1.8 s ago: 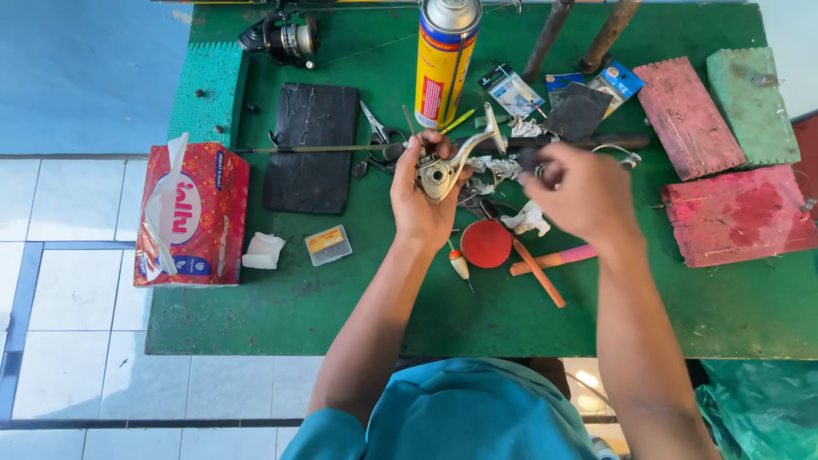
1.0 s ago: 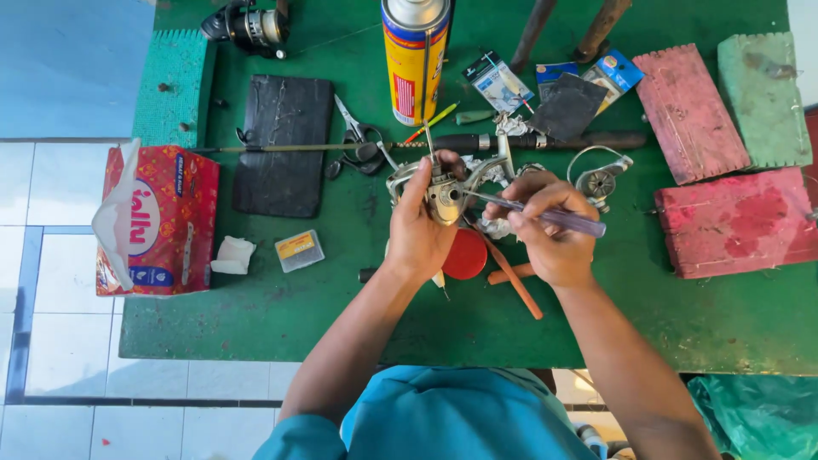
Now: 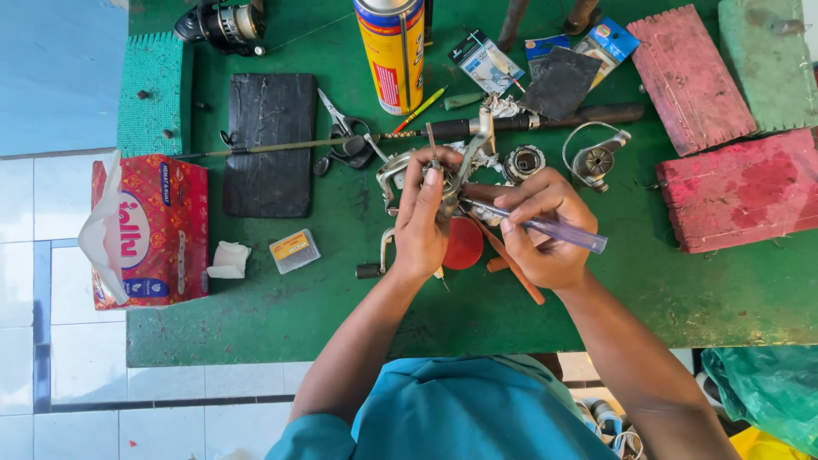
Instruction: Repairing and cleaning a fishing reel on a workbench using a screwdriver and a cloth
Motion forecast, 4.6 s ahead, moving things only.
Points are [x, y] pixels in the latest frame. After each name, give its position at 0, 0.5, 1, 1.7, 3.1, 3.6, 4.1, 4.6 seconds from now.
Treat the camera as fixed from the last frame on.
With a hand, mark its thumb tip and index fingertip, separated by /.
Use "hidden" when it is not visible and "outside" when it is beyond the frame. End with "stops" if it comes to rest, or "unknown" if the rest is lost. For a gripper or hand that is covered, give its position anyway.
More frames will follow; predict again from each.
purple-handled screwdriver: [541, 225] [535, 230] [529, 241] [542, 225] [536, 231] [513, 252] [498, 256] [498, 252]
left hand: [430, 172]/[451, 154] [434, 167]/[457, 163] [435, 156]/[459, 160] [446, 162]/[469, 168] [428, 180]/[456, 185] [418, 166]/[447, 171] [411, 162]/[440, 169] [405, 161]/[442, 170]
right hand: [506, 215]/[524, 221] [498, 216]/[506, 224] [496, 230]/[492, 248] [518, 239]/[528, 268] [499, 224]/[493, 218] [484, 230]/[475, 234] [474, 240]/[466, 231] [476, 250]/[459, 245]

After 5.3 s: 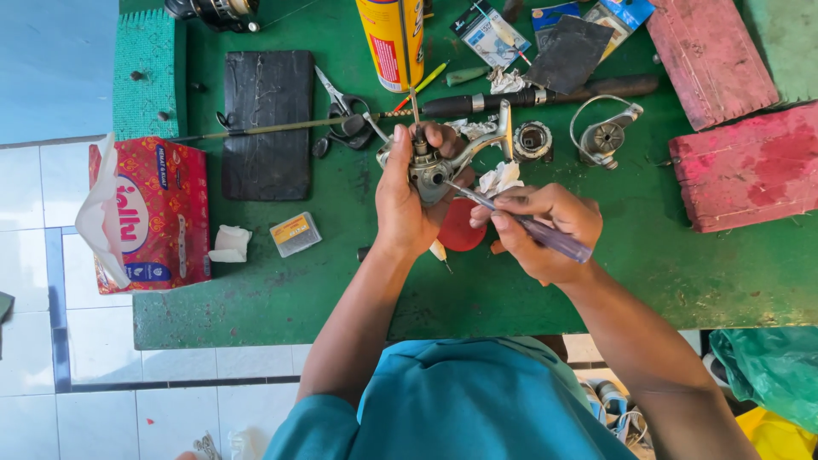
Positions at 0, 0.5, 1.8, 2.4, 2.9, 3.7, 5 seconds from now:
silver fishing reel body: [433, 176] [438, 180] [433, 169] [436, 172] [426, 167] [422, 162] [413, 177]
purple-handled screwdriver: [523, 222] [513, 228] [514, 219] [514, 228] [513, 201] [488, 226] [489, 230]
left hand: [397, 129]/[438, 139] [403, 136]/[447, 144] [402, 147]/[444, 157] [398, 140]/[449, 154] [384, 147]/[438, 158] [384, 127]/[434, 138] [376, 120]/[419, 141]
right hand: [494, 215]/[501, 208] [483, 218]/[492, 214] [482, 221]/[495, 213] [487, 228]/[486, 239] [503, 200]/[480, 191] [475, 213]/[462, 213] [472, 235]/[463, 231]

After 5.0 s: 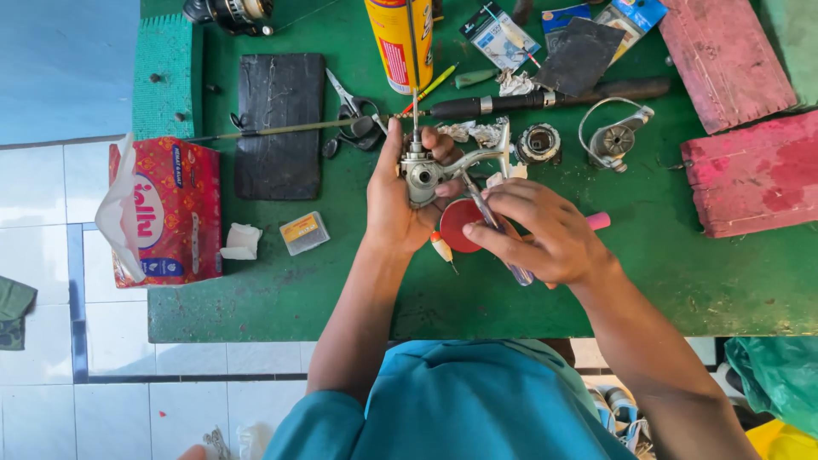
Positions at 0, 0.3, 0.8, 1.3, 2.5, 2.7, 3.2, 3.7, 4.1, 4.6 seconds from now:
silver fishing reel body: [424, 176] [428, 176] [438, 184] [440, 172] [430, 172] [417, 178] [437, 178] [452, 186] stops
purple-handled screwdriver: [498, 230] [503, 238] [516, 235] [519, 222] [547, 225] [576, 189] [543, 216] [533, 232] [528, 234] [518, 234]
left hand: [389, 120]/[430, 141] [393, 120]/[434, 140] [407, 139]/[451, 157] [414, 150]/[452, 161] [400, 136]/[448, 151] [374, 127]/[417, 140] [401, 133]/[439, 142] [422, 145]/[451, 153] [427, 148]/[458, 158] [419, 142]/[452, 156]
right hand: [481, 234]/[472, 231] [481, 239]/[483, 218] [495, 231]/[499, 214] [497, 215]/[501, 213] [519, 213]/[492, 220] [550, 205]/[543, 179] [491, 217]/[502, 210] [487, 218]/[498, 216] [489, 214]/[497, 212] [478, 223]/[482, 236]

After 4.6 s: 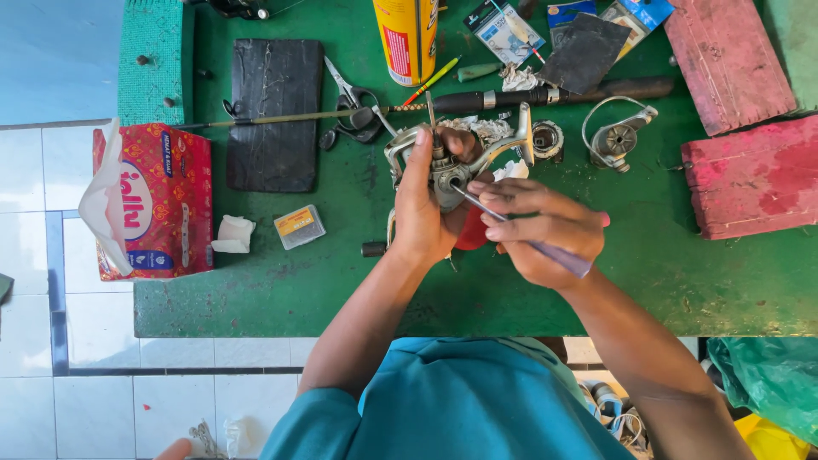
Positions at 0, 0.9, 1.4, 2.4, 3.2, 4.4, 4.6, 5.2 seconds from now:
silver fishing reel body: [451, 181] [449, 184] [433, 176] [380, 158] [383, 128] [442, 160] [396, 147] [420, 165]
purple-handled screwdriver: [524, 233] [536, 247] [588, 198] [538, 162] [592, 88] [579, 147] [697, 108] [627, 172]
small soiled tissue wad: [492, 127] [492, 127] [492, 127] [492, 127] [524, 114] [491, 156] [454, 123] [482, 147]
left hand: [420, 134]/[455, 149] [406, 139]/[454, 153] [374, 129]/[428, 138] [321, 117]/[368, 116] [374, 110]/[385, 116] [486, 158]/[443, 163] [445, 138]/[404, 151] [371, 114]/[410, 127]
right hand: [483, 220]/[487, 234] [484, 224]/[511, 228] [559, 189]/[565, 178] [508, 152]/[509, 146] [536, 108]/[538, 97] [531, 158]/[537, 140] [651, 113]/[650, 100] [557, 160]/[565, 157]

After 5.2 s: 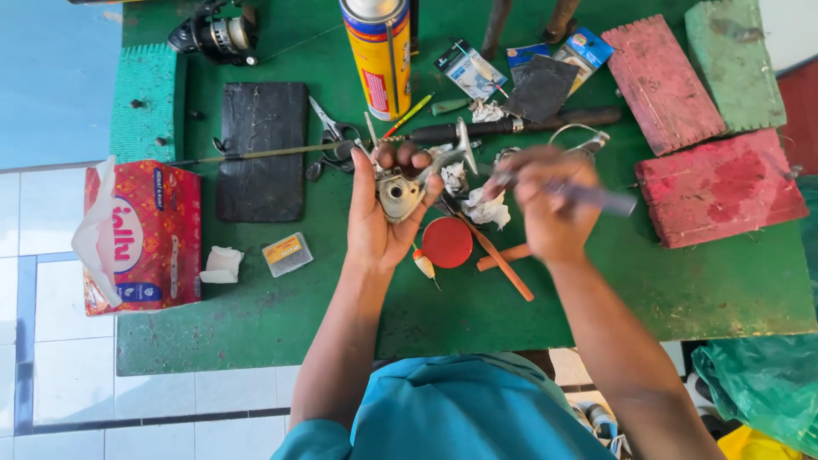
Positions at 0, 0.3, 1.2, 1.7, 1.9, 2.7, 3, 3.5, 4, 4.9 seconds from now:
silver fishing reel body: [400, 194] [423, 204] [428, 213] [428, 216] [429, 215] [432, 219] [431, 217] [422, 216] [407, 210] [419, 219]
purple-handled screwdriver: [573, 192] [514, 231] [499, 231] [505, 231] [505, 230] [515, 228] [516, 228] [506, 246] [483, 249] [488, 241]
left hand: [355, 152]/[390, 162] [378, 163]/[410, 171] [389, 170]/[420, 181] [392, 173]/[422, 188] [395, 172]/[425, 188] [400, 177]/[428, 194] [393, 171]/[421, 189] [381, 172]/[411, 186] [359, 175]/[389, 189] [374, 178]/[407, 193]
right hand: [515, 184]/[522, 182] [472, 222]/[485, 217] [454, 215]/[468, 212] [456, 212]/[471, 212] [460, 211]/[474, 213] [467, 215]/[483, 217] [469, 214]/[485, 217] [465, 228]/[479, 228] [442, 226]/[463, 235] [447, 222]/[461, 221]

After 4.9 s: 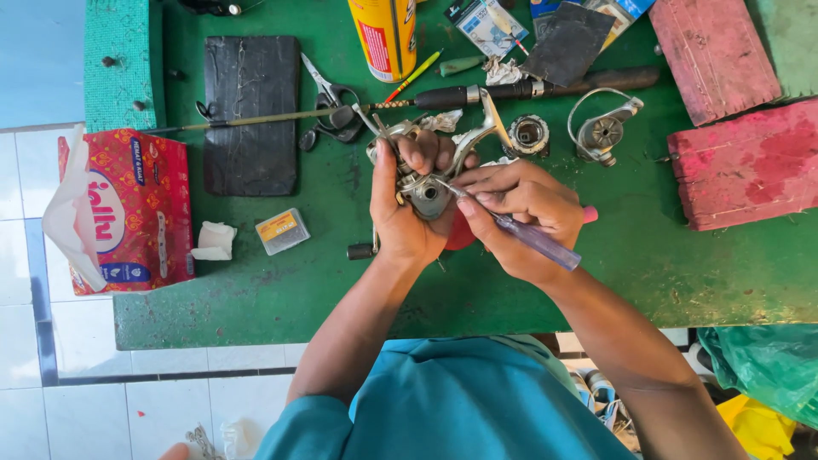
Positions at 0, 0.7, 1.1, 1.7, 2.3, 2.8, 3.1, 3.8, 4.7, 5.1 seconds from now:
silver fishing reel body: [429, 194] [428, 193] [429, 190] [427, 191] [430, 193] [441, 196] [446, 195] [438, 187] [442, 165] [489, 169]
purple-handled screwdriver: [510, 225] [516, 227] [518, 215] [515, 220] [517, 216] [529, 201] [534, 201] [520, 219] [519, 227] [588, 215]
left hand: [377, 144]/[415, 164] [376, 141]/[412, 161] [375, 146]/[413, 165] [379, 144]/[414, 167] [385, 138]/[424, 158] [425, 140]/[464, 156] [435, 139]/[469, 155] [405, 137]/[450, 148] [391, 145]/[415, 107] [465, 171]/[490, 119]
right hand: [462, 201]/[478, 200] [466, 201]/[483, 206] [470, 191]/[490, 204] [466, 197]/[488, 204] [468, 197]/[489, 195] [472, 204]/[496, 194] [479, 201]/[501, 192] [472, 192]/[490, 194] [466, 207]/[475, 197] [533, 195]/[546, 186]

